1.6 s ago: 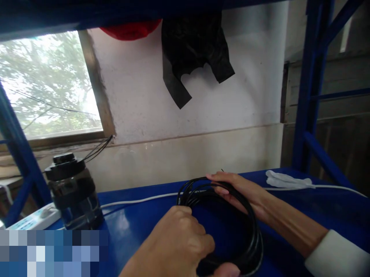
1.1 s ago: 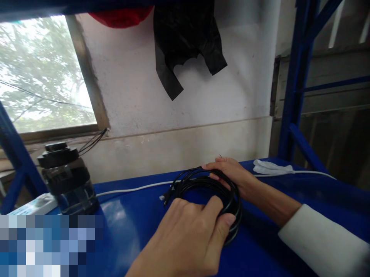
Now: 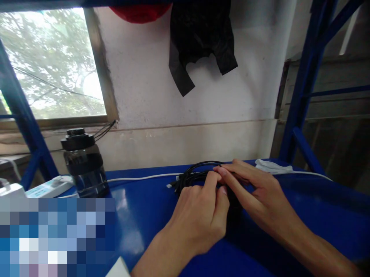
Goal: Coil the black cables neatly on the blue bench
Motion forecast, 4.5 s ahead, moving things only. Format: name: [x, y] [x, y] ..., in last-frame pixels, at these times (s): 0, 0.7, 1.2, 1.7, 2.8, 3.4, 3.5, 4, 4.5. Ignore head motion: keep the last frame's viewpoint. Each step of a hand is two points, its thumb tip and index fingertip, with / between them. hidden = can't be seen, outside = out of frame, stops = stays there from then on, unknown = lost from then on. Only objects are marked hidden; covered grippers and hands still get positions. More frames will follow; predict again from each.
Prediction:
left hand: [225, 190]/[227, 186] [220, 176]/[224, 179] [217, 173]/[217, 180] [218, 175]/[220, 181] [215, 167]/[218, 176] [220, 170]/[219, 187] [221, 171]/[221, 188] [225, 174]/[226, 179] [226, 176]/[221, 192]
right hand: [219, 171]/[216, 177] [226, 184]/[212, 161] [227, 175]/[221, 171] [227, 171]/[228, 179] [223, 193]/[226, 204] [219, 193]/[228, 211] [221, 190]/[232, 210] [221, 187]/[234, 211] [225, 186]/[221, 204]

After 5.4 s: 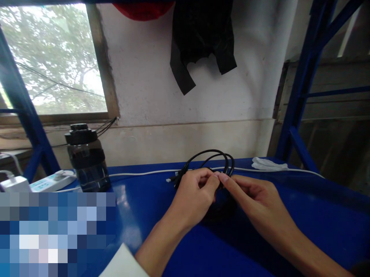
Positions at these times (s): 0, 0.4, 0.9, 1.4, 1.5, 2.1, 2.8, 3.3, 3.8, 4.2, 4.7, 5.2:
coiled black cable bundle: [209, 181] [209, 182] [209, 183] [209, 183] [208, 183] [203, 187] [206, 191] stops
left hand: [223, 172]/[221, 191] [223, 172]/[219, 188] [225, 178]/[223, 190] [226, 187]/[227, 194] [225, 187]/[225, 194] [221, 190]/[221, 192] [219, 187]/[218, 193] [218, 184]/[220, 193] [217, 186]/[223, 196] [218, 189]/[231, 195] [221, 189]/[220, 190] [222, 189]/[226, 194]
right hand: [218, 176]/[224, 199] [219, 176]/[227, 201] [224, 175]/[247, 203] [227, 182]/[254, 204] [228, 181]/[254, 203] [222, 191]/[222, 198] [221, 189]/[222, 200] [223, 190]/[226, 202] [222, 192]/[225, 204] [221, 192]/[222, 203] [221, 192]/[222, 198] [221, 191]/[222, 199]

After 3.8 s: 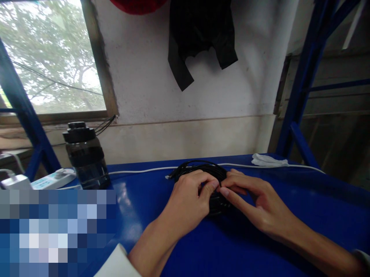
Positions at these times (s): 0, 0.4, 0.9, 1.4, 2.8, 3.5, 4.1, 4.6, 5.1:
left hand: [215, 182]/[221, 192] [216, 185]/[229, 190] [219, 185]/[218, 186] [220, 185]/[224, 190] [218, 188]/[221, 190] [222, 186]/[226, 191] [217, 183]/[219, 190] [216, 180]/[214, 188] [215, 181]/[213, 187]
right hand: [220, 188]/[222, 200] [218, 188]/[220, 199] [219, 188]/[220, 194] [219, 187]/[220, 195] [218, 189]/[218, 196] [218, 186]/[225, 191] [217, 186]/[227, 200] [217, 183]/[219, 195] [218, 182]/[218, 191]

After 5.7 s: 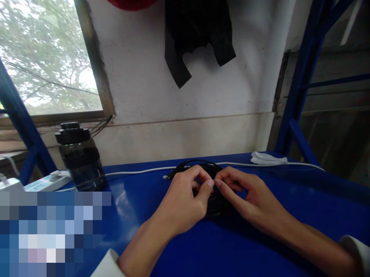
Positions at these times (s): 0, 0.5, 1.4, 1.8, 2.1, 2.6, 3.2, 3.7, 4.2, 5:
left hand: [215, 182]/[212, 189] [215, 180]/[216, 186] [220, 189]/[226, 186] [219, 180]/[228, 182] [218, 180]/[222, 181] [221, 186]/[221, 186] [215, 181]/[218, 183] [215, 181]/[217, 182] [216, 180]/[214, 183] [222, 191]/[222, 185]
right hand: [216, 181]/[215, 189] [214, 186]/[215, 190] [213, 182]/[223, 188] [215, 180]/[219, 186] [214, 180]/[220, 187] [216, 179]/[221, 187] [215, 181]/[220, 189] [214, 184]/[217, 189] [216, 185]/[219, 190] [215, 183]/[217, 188]

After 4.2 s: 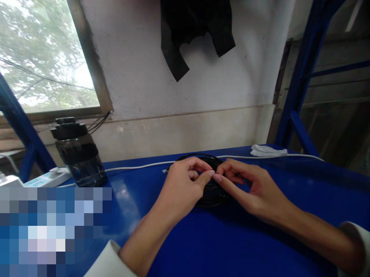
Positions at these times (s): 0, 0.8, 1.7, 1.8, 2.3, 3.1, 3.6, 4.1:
left hand: [215, 172]/[214, 174] [221, 182]/[221, 176] [221, 176]/[227, 180] [221, 177]/[227, 180] [213, 183]/[224, 175] [234, 209]/[219, 187] [234, 212]/[220, 196] [227, 181]/[219, 205]
right hand: [216, 176]/[219, 182] [215, 174]/[217, 179] [219, 177]/[214, 175] [219, 178]/[215, 179] [229, 155]/[230, 168] [240, 150]/[238, 148] [218, 142]/[219, 134] [212, 135]/[215, 132]

